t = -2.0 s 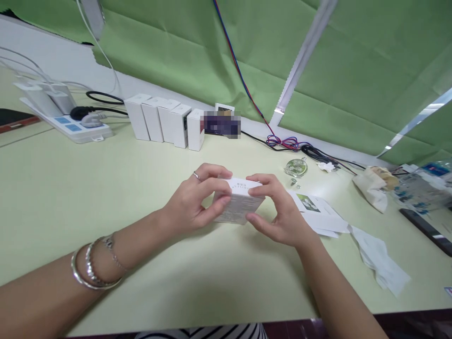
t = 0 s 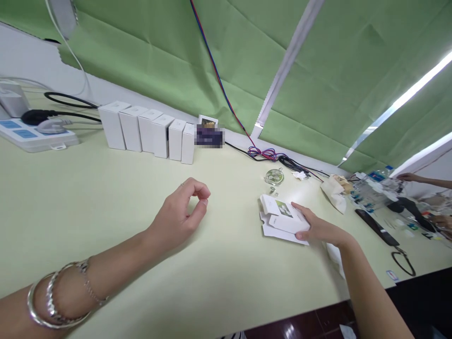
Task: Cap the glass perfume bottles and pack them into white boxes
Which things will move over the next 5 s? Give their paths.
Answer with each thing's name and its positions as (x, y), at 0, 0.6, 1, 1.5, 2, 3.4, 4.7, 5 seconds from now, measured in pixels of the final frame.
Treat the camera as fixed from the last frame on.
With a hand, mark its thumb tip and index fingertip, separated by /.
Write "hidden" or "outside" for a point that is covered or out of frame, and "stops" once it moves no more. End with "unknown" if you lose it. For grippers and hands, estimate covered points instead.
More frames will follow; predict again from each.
white box with green flower picture: (284, 215) (281, 216) (217, 193) (216, 212) (212, 211) stops
left hand: (203, 200)/(205, 201) (203, 201)/(205, 202) (187, 190)/(191, 177) (206, 216)/(224, 205) (198, 231)/(210, 195) (197, 231)/(216, 202) stops
right hand: (294, 236)/(292, 204) (288, 236)/(291, 206) (223, 220)/(230, 179) (215, 237)/(219, 191) (223, 235)/(225, 191) (231, 222)/(227, 197) (232, 222)/(231, 203) (231, 224)/(231, 202)

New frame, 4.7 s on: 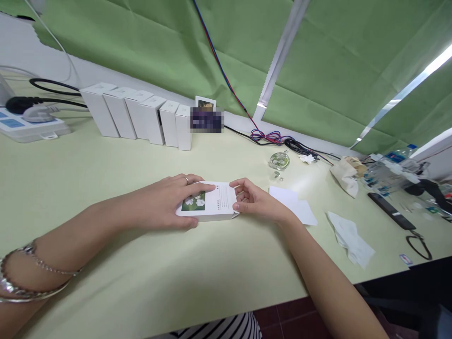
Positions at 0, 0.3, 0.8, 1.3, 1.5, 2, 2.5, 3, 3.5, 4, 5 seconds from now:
white box with green flower picture: (206, 202) (206, 201) (205, 202) (205, 202) (205, 202) (204, 201) (204, 187) (189, 174) stops
plain white cardboard insert: (295, 205) (295, 205) (295, 205) (295, 205) (295, 205) (295, 205) (288, 208) (236, 210) (225, 204) (232, 214) (225, 222)
left hand: (195, 219)/(213, 187) (194, 219)/(213, 188) (195, 220)/(212, 188) (195, 220)/(212, 188) (195, 220)/(212, 188) (195, 219)/(212, 187) (197, 200)/(212, 183) (215, 201)/(219, 185) (209, 206)/(215, 202) (210, 218)/(204, 221) (203, 228)/(204, 236)
right hand: (231, 208)/(230, 189) (229, 210)/(230, 187) (231, 210)/(231, 193) (229, 213)/(230, 194) (229, 212)/(230, 194) (234, 207)/(229, 194) (282, 194)/(284, 194) (246, 191)/(246, 193) (246, 201)/(240, 201) (245, 207)/(240, 202) (237, 248)/(223, 198)

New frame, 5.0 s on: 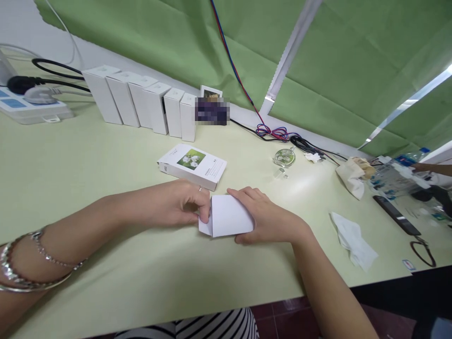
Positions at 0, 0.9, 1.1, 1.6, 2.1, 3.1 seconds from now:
plain white cardboard insert: (227, 216) (228, 221) (228, 224) (224, 216) (220, 219) (216, 220)
left hand: (204, 220)/(205, 228) (198, 222)/(201, 230) (197, 223)/(201, 230) (199, 205)/(201, 205) (204, 240)/(228, 194) (199, 240)/(230, 189)
right hand: (237, 242)/(226, 192) (247, 250)/(234, 191) (245, 259)/(230, 190) (232, 249)/(226, 189) (232, 259)/(227, 184) (232, 247)/(226, 185)

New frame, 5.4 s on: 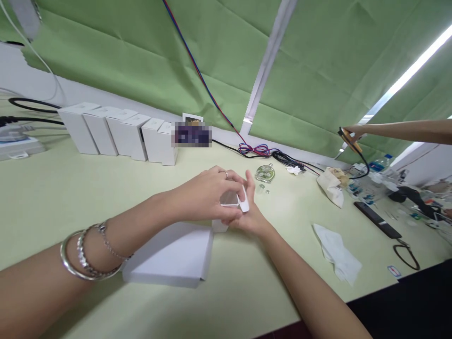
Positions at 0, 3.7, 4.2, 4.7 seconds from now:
white box with green flower picture: (230, 207) (237, 208) (237, 210) (241, 212)
plain white cardboard insert: (172, 254) hidden hidden (226, 188)
right hand: (216, 222)/(245, 168) (214, 234)/(235, 175) (213, 237)/(234, 176) (216, 232)/(236, 176)

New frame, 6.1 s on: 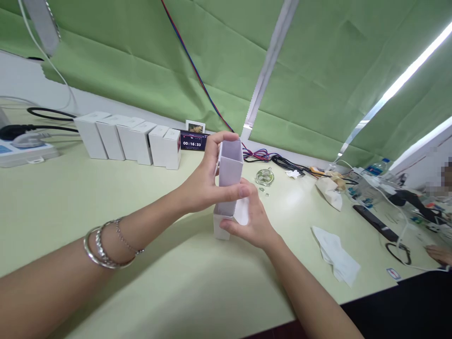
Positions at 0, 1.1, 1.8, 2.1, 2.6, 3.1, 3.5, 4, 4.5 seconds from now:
white box with green flower picture: (227, 218) (261, 221) stops
plain white cardboard insert: (230, 174) (196, 221) (196, 214) (197, 216) (199, 217) (197, 219) (195, 221) stops
left hand: (251, 195)/(236, 143) (184, 201)/(177, 202) (165, 215)/(171, 222) (168, 204)/(175, 205) (174, 227)/(189, 202) (170, 230)/(187, 208) (170, 237)/(184, 220) stops
right hand: (219, 222)/(236, 178) (216, 218)/(210, 200) (223, 221)/(215, 218) (207, 231)/(207, 204) (207, 235)/(213, 202) (210, 242)/(215, 201) (208, 248)/(212, 202) stops

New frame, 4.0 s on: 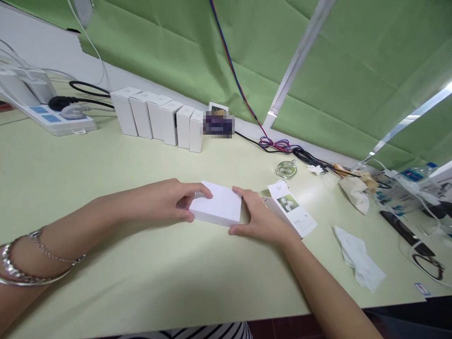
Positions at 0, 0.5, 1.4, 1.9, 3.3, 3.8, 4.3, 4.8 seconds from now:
white box with green flower picture: (292, 212) (292, 212) (292, 212) (292, 212) (239, 216) (237, 216) (226, 218) (232, 202)
plain white cardboard insert: (216, 204) (216, 205) (225, 180) (216, 184) (201, 191) (201, 191) (221, 215) (235, 194)
left hand: (193, 216)/(209, 201) (192, 215)/(207, 201) (220, 199)/(216, 166) (229, 217)/(225, 183) (222, 234)/(232, 214) (222, 244)/(233, 216) (220, 246)/(228, 191) (229, 232)/(218, 174)
right hand: (228, 232)/(231, 189) (227, 230)/(232, 186) (227, 213)/(240, 173) (213, 230)/(230, 176) (234, 243)/(233, 180) (232, 246)/(235, 179) (224, 256)/(229, 180) (229, 229)/(230, 177)

